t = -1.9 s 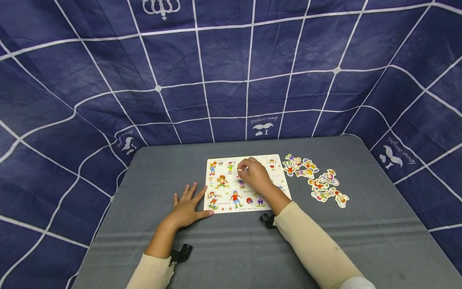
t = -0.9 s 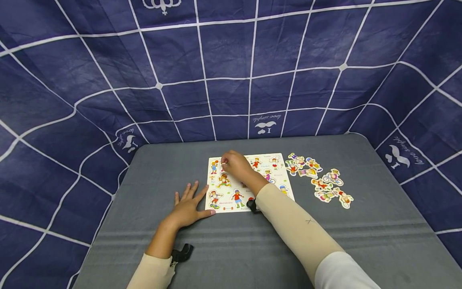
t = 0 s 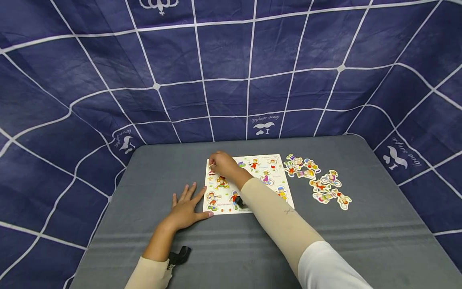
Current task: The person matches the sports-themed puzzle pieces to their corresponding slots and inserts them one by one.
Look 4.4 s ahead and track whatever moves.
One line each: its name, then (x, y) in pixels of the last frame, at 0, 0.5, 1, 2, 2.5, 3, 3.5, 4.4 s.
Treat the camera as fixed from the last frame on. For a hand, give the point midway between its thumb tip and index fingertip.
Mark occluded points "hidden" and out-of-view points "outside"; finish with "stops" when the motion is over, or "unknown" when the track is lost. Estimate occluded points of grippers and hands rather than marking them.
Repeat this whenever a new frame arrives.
right hand: (208, 167) (207, 168) (208, 169) (205, 163) (208, 160) (219, 157) (231, 157) (256, 158)

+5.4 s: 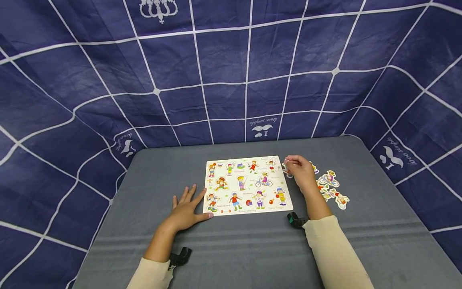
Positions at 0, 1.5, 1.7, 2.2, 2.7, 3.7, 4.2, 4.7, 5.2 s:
red-shirted skater puzzle piece: (287, 170) (288, 170) (287, 170) (287, 165) (288, 166) (282, 169) (274, 174) (266, 178) (255, 184)
right hand: (284, 160) (289, 170) (289, 170) (289, 167) (289, 165) (283, 168) (273, 172) (266, 176) (254, 183)

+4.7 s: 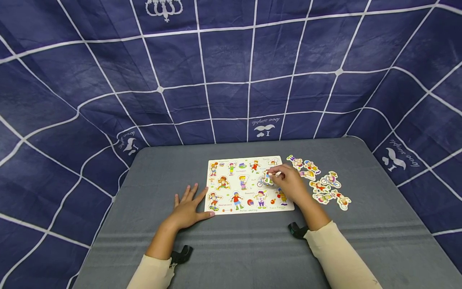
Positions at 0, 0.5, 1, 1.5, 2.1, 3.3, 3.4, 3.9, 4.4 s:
red-shirted skater puzzle piece: (268, 177) (257, 183) (246, 192) (240, 198) (237, 201) stops
right hand: (267, 176) (255, 182) (245, 191) (236, 197) (234, 203) (233, 200) (233, 198) (239, 189) (247, 184)

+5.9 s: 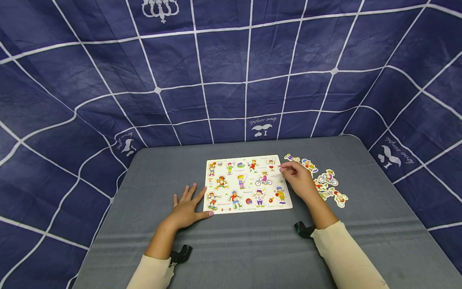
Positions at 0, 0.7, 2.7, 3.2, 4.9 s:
blond child in purple puzzle piece: (302, 173) (302, 173) (299, 170) (297, 170) (272, 173)
right hand: (279, 169) (295, 163) (301, 171) (298, 170) (270, 174)

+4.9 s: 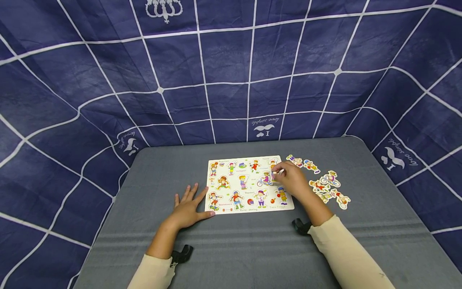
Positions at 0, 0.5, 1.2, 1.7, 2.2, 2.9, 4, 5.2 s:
blond child in purple puzzle piece: (274, 173) (264, 177) (251, 179) (244, 182) stops
right hand: (272, 175) (261, 177) (247, 180) (241, 181) (239, 184) (240, 185) (243, 175) (261, 171)

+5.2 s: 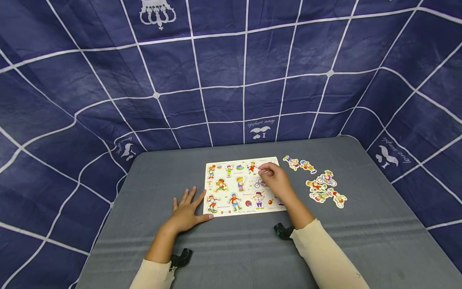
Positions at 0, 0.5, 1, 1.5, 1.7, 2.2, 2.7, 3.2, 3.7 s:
right hand: (258, 172) (268, 172) (280, 172) (292, 171) (296, 171) (307, 174) (313, 181) (314, 187) (315, 187)

